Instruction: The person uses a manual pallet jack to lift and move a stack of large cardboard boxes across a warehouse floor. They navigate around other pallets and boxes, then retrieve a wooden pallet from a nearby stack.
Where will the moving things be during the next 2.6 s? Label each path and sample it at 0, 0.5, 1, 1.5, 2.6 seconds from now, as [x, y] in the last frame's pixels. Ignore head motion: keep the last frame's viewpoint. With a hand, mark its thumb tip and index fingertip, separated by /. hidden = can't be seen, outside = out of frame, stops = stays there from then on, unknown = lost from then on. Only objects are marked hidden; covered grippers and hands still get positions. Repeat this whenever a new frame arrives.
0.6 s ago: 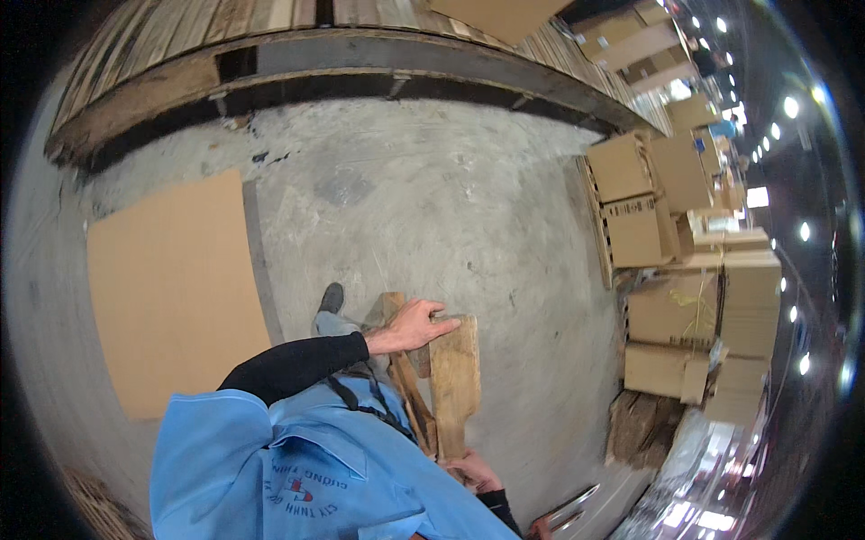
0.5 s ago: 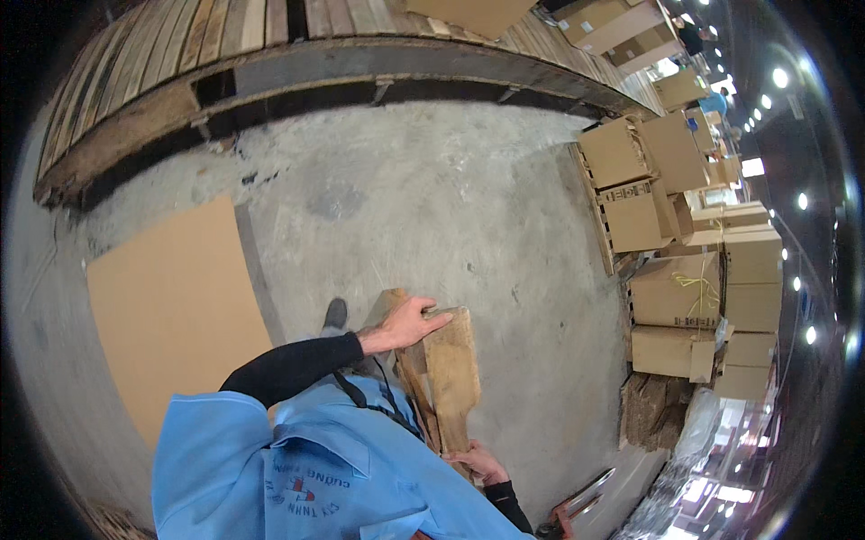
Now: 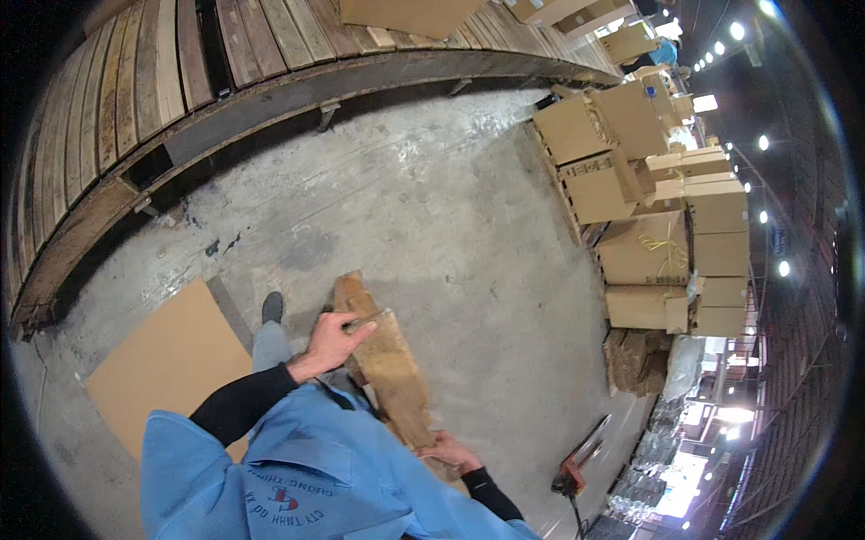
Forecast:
wooden pallet: [388, 371] [381, 318] [456, 307] [427, 275] [427, 275]
left hand: [375, 324]/[362, 323] [334, 194]/[315, 205] [355, 206]/[342, 195] [238, 326]/[228, 316] [363, 291]/[353, 277]
right hand: [415, 454]/[414, 440] [400, 368]/[398, 355] [467, 339]/[481, 330] [374, 442]/[373, 441] [429, 424]/[424, 425]

